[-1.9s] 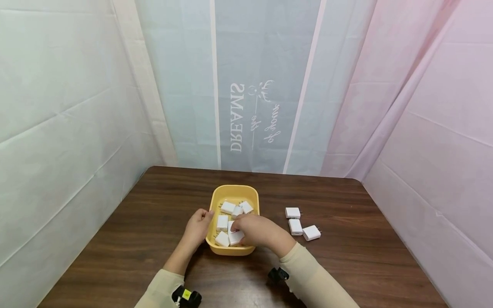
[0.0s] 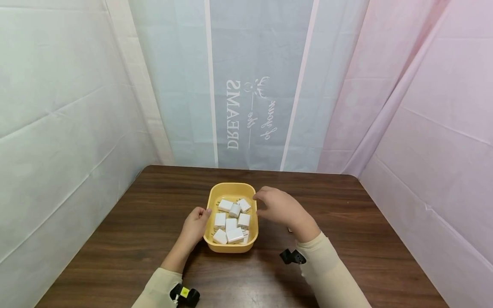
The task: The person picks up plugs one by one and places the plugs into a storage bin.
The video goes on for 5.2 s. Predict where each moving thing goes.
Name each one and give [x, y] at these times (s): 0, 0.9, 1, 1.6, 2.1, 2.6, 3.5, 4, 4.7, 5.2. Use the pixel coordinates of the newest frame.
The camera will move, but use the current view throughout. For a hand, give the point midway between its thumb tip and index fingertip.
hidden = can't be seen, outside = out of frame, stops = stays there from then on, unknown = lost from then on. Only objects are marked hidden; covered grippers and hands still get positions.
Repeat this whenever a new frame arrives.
right hand: [258, 208] [278, 196] [279, 196] [284, 195] [288, 198] [293, 211] [291, 210] [291, 211] [291, 210] [291, 207]

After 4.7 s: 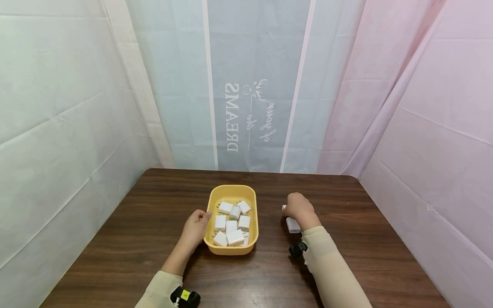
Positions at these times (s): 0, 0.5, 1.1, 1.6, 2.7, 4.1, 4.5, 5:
white plug adapter: [285, 209] [283, 205] [280, 202] [274, 201] [260, 205] [243, 218] stops
right hand: [291, 212] [290, 209] [286, 204] [279, 201] [261, 206] [242, 220] stops

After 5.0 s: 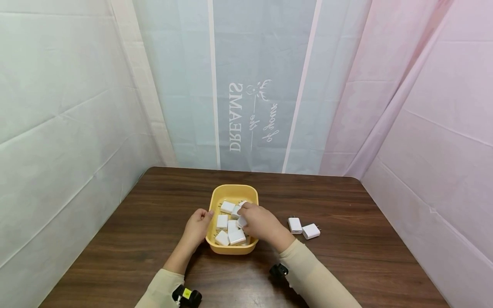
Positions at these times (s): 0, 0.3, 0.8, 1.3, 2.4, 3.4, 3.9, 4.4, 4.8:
right hand: [244, 223] [244, 223] [244, 223] [245, 224] [269, 224] [297, 224] [295, 224] [293, 223] [291, 223]

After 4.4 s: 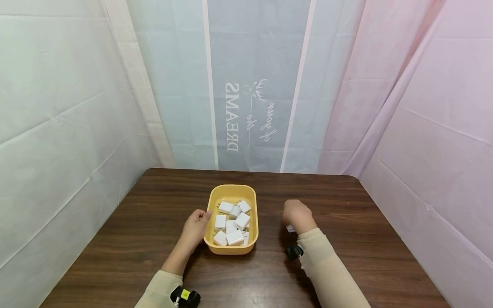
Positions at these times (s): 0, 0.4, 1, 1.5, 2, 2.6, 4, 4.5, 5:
white plug adapter: [291, 228] [289, 227] [289, 226] [280, 213] [276, 205] [267, 198] [244, 209] [232, 215] [225, 221]
right hand: [291, 222] [289, 222] [288, 222] [287, 214] [283, 208] [271, 200] [247, 210] [235, 215] [228, 219]

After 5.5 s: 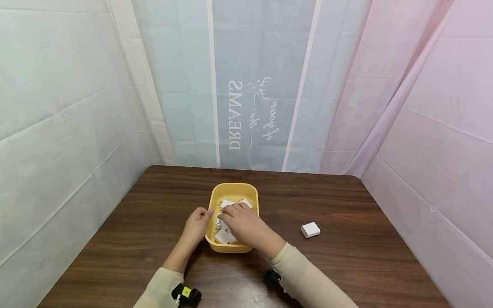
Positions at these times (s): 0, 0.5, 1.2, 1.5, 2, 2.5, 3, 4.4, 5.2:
right hand: [227, 223] [225, 226] [222, 228] [223, 228] [221, 229] [223, 227] [241, 215] [304, 217] [310, 231]

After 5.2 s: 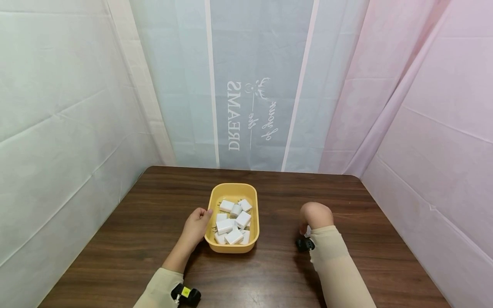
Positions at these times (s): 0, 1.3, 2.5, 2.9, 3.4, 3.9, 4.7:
white plug adapter: [308, 230] [306, 227] [286, 201] [280, 194] [272, 192] [263, 193] [243, 199]
right hand: [309, 231] [309, 225] [293, 207] [286, 195] [277, 192] [265, 193] [245, 201]

